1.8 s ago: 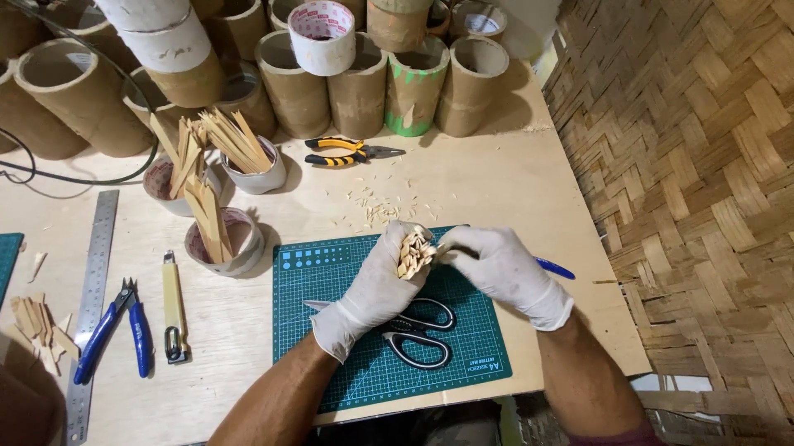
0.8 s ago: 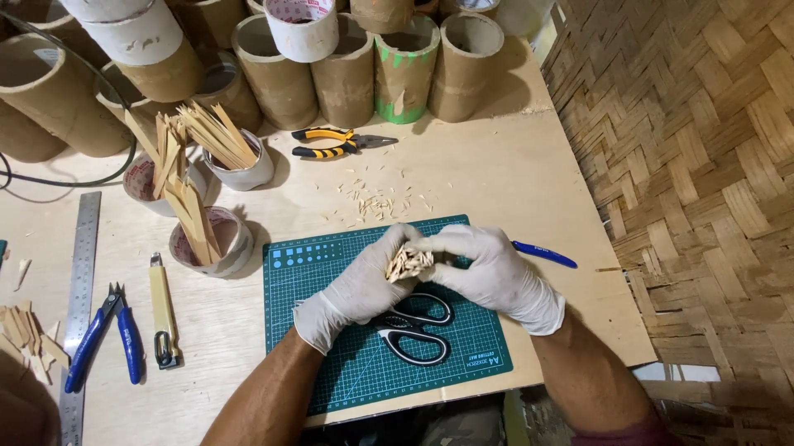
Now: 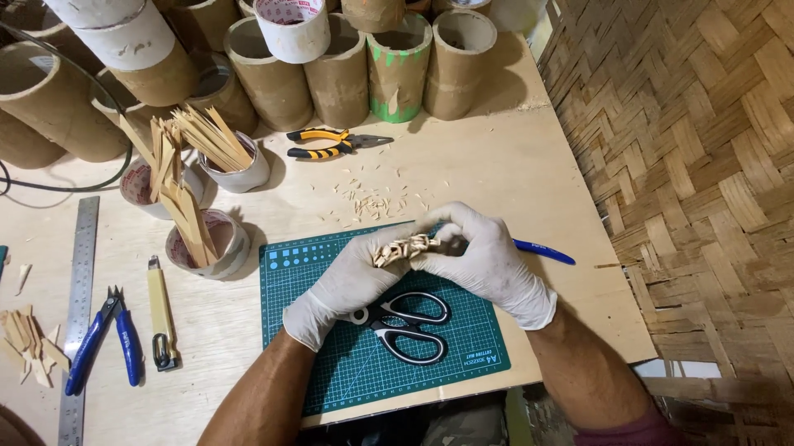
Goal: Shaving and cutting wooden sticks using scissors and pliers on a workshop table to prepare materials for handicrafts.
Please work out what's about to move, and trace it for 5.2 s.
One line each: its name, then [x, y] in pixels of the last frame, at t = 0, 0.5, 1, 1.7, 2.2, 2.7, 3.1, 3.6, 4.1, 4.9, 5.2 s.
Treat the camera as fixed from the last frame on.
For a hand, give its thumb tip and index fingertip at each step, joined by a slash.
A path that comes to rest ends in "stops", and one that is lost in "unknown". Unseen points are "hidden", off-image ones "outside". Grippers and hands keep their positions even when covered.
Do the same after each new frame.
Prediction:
bundle of wooden craft sticks: [407, 249] [402, 246] [403, 245] [402, 233] [400, 238] [407, 243] [407, 238] [408, 240] [411, 242] [420, 241] [420, 237]
left hand: [416, 264]/[429, 224] [423, 258]/[420, 241] [421, 262]/[425, 238] [412, 244]/[409, 227] [415, 251]/[412, 232] [420, 255]/[404, 239] [416, 252]/[407, 236] [419, 254]/[408, 236] [426, 262]/[408, 239] [412, 251]/[419, 207] [420, 242]/[421, 223]
right hand: [409, 261]/[416, 226] [404, 259]/[411, 231] [413, 253]/[413, 232] [415, 238]/[415, 204] [413, 247]/[419, 220] [409, 253]/[407, 230] [414, 243]/[410, 226] [408, 246]/[407, 226] [403, 251]/[407, 234] [411, 246]/[412, 228] [415, 243]/[417, 230]

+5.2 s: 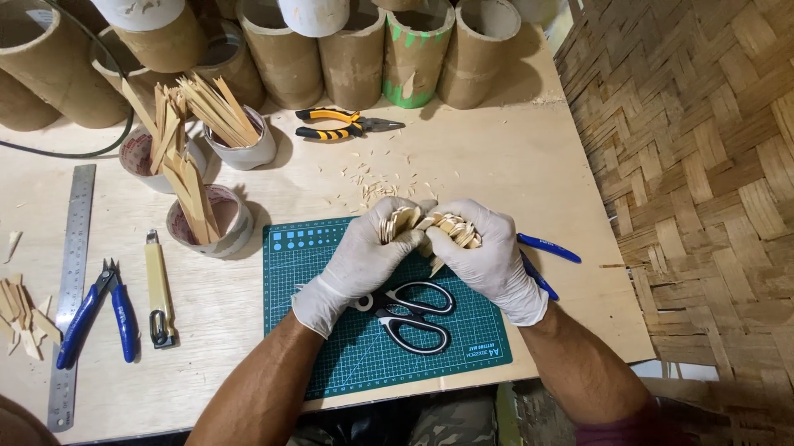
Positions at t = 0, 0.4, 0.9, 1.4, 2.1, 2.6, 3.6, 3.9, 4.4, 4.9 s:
bundle of wooden craft sticks: [433, 227] [428, 227] [428, 227] [405, 226] [429, 258] [474, 227] [511, 153] [500, 165] [509, 175] [509, 175]
left hand: [433, 232]/[435, 212] [424, 232]/[429, 218] [438, 260]/[427, 217] [444, 256]/[428, 212] [448, 286]/[445, 247] [405, 255]/[420, 202] [378, 202]/[387, 178] [359, 191]/[365, 169] [367, 200]/[366, 185] [368, 197]/[368, 182]
right hand: [429, 232]/[432, 219] [427, 231]/[429, 216] [416, 238]/[426, 214] [406, 256]/[417, 198] [390, 276]/[393, 233] [432, 229]/[452, 205] [486, 186]/[520, 177] [463, 188]/[514, 164] [441, 196]/[454, 180] [504, 177]/[504, 173]

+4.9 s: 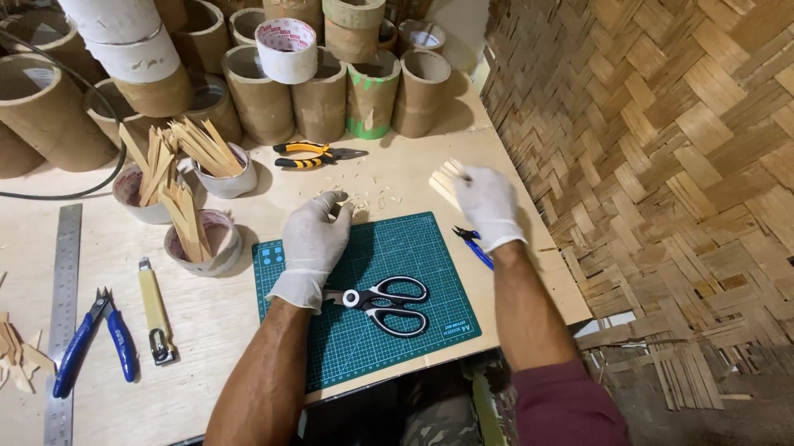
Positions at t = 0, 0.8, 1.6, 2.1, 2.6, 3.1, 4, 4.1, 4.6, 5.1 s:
black and white scissors: [365, 300] [365, 300] [364, 298] [401, 308] [474, 275] [406, 258] [366, 241] [365, 242] [372, 244] [375, 245]
flat wooden craft stick: hidden [443, 173] [352, 226] [334, 212] [369, 305] [364, 292] [342, 255] [342, 257] [348, 258] [350, 258]
left hand: [346, 209]/[345, 197] [372, 210]/[370, 189] [362, 196]/[354, 189] [334, 196]/[336, 188] [366, 271]/[361, 270] [360, 260]/[361, 263] [333, 217]/[333, 215] [333, 218]/[333, 218] [338, 220]/[339, 220] [339, 220]/[341, 221]
right hand: [456, 182]/[455, 181] [455, 202]/[451, 196] [386, 326]/[383, 294] [422, 347]/[427, 334] [460, 329]/[457, 282] [396, 291]/[391, 267] [352, 276]/[351, 253] [353, 277]/[353, 256] [357, 278]/[357, 254] [365, 274]/[362, 253]

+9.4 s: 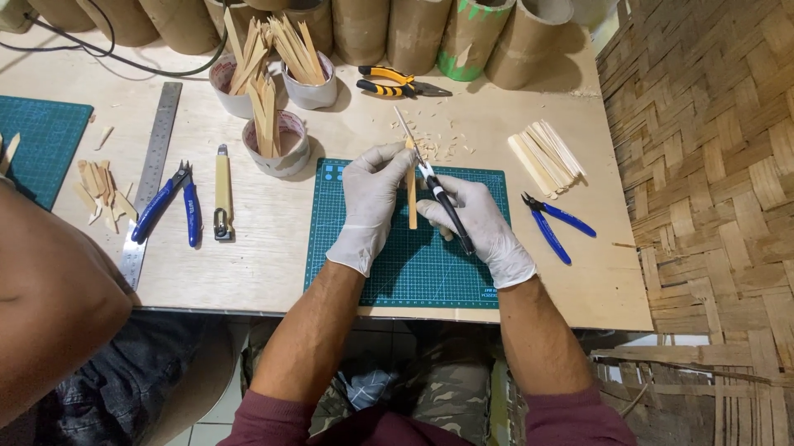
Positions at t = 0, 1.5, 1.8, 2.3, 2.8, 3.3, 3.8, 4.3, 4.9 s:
black and white scissors: [433, 183] [433, 184] [433, 187] [443, 176] [422, 217] [430, 229] stops
flat wooden craft stick: [412, 186] [417, 196] [415, 197] [401, 183] [391, 143] [383, 154] [315, 145] [251, 72] hidden
left hand: [421, 150]/[414, 148] [422, 162]/[418, 162] [418, 168]/[415, 166] [402, 149]/[401, 146] [389, 139]/[387, 133] [382, 134]/[378, 126] [313, 126]/[313, 121] [250, 90]/[246, 83] [440, 125]/[443, 115]
right hand: [416, 206]/[418, 185] [419, 206]/[422, 199] [416, 209]/[420, 202] [423, 198]/[432, 183] [439, 239]/[433, 203] [444, 257]/[445, 211] [461, 249]/[465, 221] [475, 238]/[486, 228] [506, 231]/[504, 221]

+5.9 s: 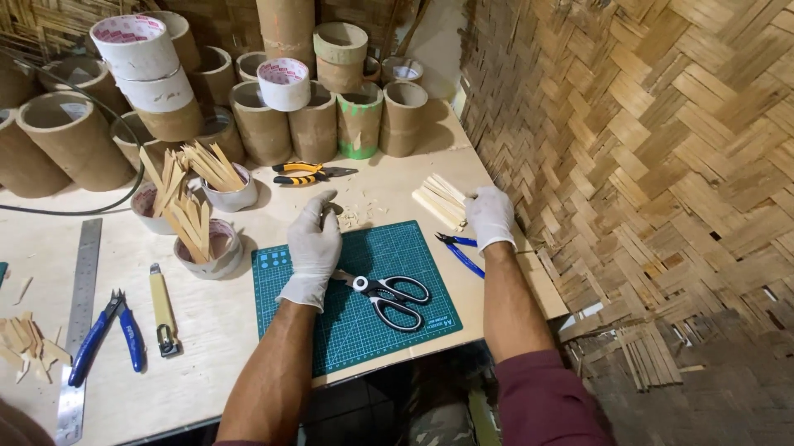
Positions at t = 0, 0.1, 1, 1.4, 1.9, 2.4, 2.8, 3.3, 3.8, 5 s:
black and white scissors: [371, 289] [371, 289] [371, 289] [371, 289] [371, 289] [370, 290] [432, 254] [390, 237] [387, 244] [376, 240]
flat wooden craft stick: hidden hidden [446, 188] [396, 192] [350, 219] [330, 223] [325, 222] [349, 230] [362, 239] [357, 242]
left hand: [328, 213]/[336, 191] [331, 209]/[336, 190] [346, 210]/[349, 194] [361, 208]/[355, 187] [338, 199]/[337, 195] [328, 198]/[328, 194] [322, 196]/[327, 191] [349, 203]/[348, 203] [362, 213]/[362, 212] [354, 210]/[358, 215]
right hand: [468, 199]/[466, 196] [468, 199]/[465, 195] [464, 201]/[464, 199] [410, 208]/[408, 199] [376, 240]/[378, 231] [392, 315]/[385, 282] [440, 288]/[425, 272] [383, 275]/[380, 243] [374, 266]/[375, 244] [364, 261]/[364, 244]

